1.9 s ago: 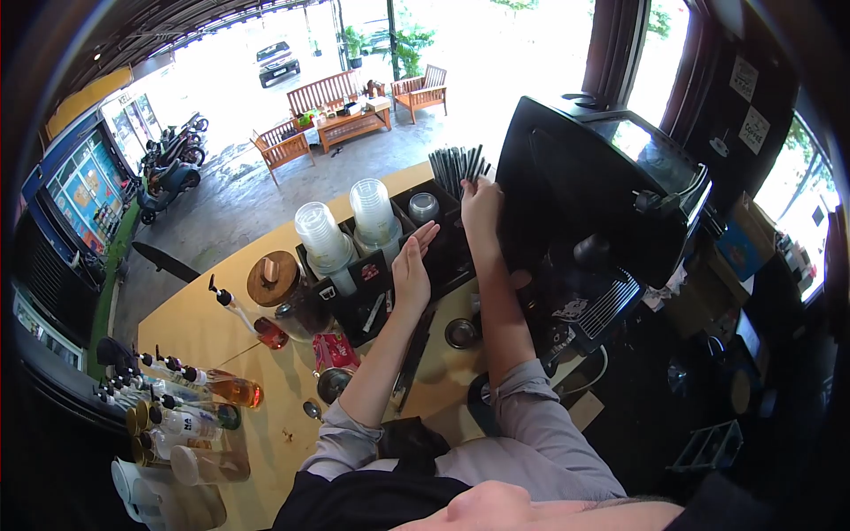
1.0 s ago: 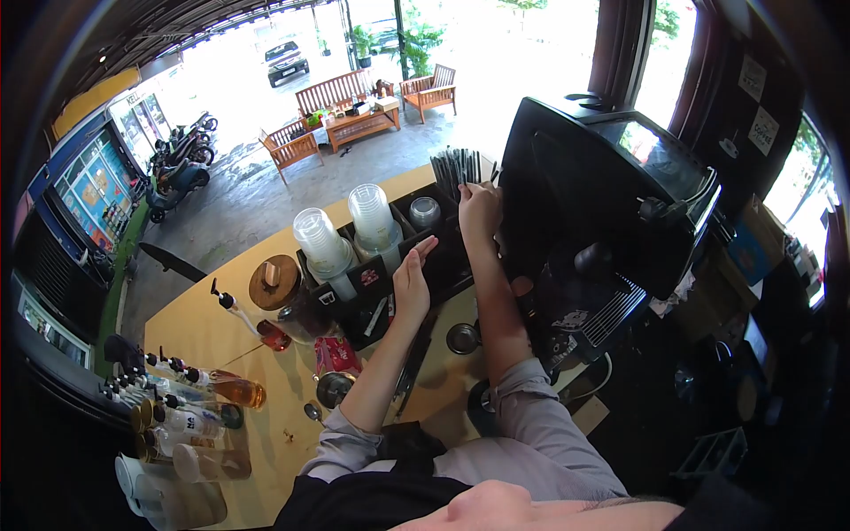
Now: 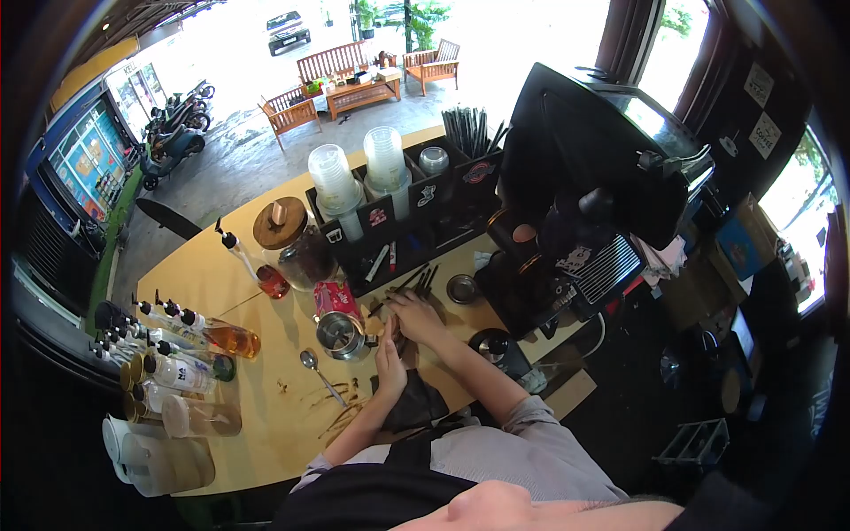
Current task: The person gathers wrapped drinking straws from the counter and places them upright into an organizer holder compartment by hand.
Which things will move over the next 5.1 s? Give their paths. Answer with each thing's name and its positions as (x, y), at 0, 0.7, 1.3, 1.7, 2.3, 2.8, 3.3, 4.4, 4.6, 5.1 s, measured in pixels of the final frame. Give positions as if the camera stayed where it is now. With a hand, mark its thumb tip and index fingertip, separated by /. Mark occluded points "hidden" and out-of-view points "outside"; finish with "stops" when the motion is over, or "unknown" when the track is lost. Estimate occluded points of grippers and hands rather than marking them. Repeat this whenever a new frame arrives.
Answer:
bundle of wrapped black straws: (416, 291) (426, 323) (424, 327) (425, 325) (422, 339) (458, 322) (450, 334) (392, 329) stops
left hand: (387, 340)/(393, 318) (386, 352)/(391, 332) (383, 350)/(392, 333) (384, 350)/(395, 334) (383, 338)/(398, 323) (409, 341)/(432, 330) (423, 350)/(448, 348) (386, 335)/(407, 348) stops
right hand: (400, 318)/(388, 302) (427, 350)/(413, 343) (422, 351)/(414, 345) (421, 352)/(413, 345) (433, 325)/(428, 317) (461, 310)/(462, 297) (446, 328)/(444, 322) (426, 350)/(415, 341) (423, 350)/(414, 343) (413, 346)/(409, 341)

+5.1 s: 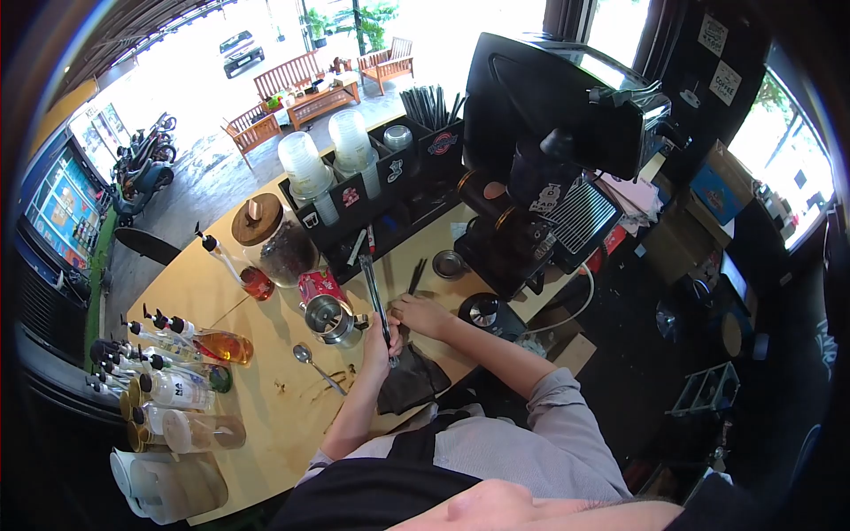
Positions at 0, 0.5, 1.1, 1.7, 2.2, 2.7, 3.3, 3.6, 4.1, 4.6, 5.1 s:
bundle of wrapped black straws: (377, 304) (385, 300) (374, 298) (433, 325) (449, 349) (434, 337) (428, 267) (426, 211) (464, 95) (438, 103) (435, 103)
left hand: (372, 313)/(396, 323) (380, 312)/(405, 324) (382, 306)/(398, 310) (433, 331)/(446, 328) (451, 360)/(462, 355) (440, 347)/(451, 347) (435, 301)/(446, 302) (423, 241)/(444, 254) (374, 151)/(394, 144) (387, 148)/(402, 140) (387, 160)/(404, 150)
right hand: (404, 322)/(399, 318) (408, 317)/(395, 307) (426, 252)/(431, 254) (431, 301)/(430, 294) (441, 282)/(424, 292) (425, 307)/(411, 308) (422, 276)/(419, 283) (416, 221)/(413, 228) (449, 102)/(446, 109) (433, 113)/(446, 119) (428, 118)/(437, 118)

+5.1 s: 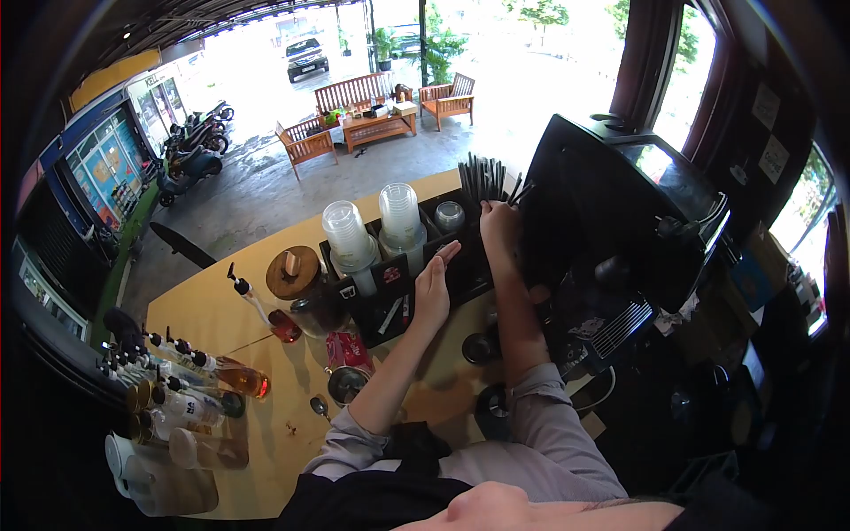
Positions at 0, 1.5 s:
bundle of wrapped black straws: (494, 190) (504, 266)
left hand: (435, 255)/(454, 242) (408, 513)/(412, 492)
right hand: (484, 201)/(493, 201) (447, 512)/(447, 489)

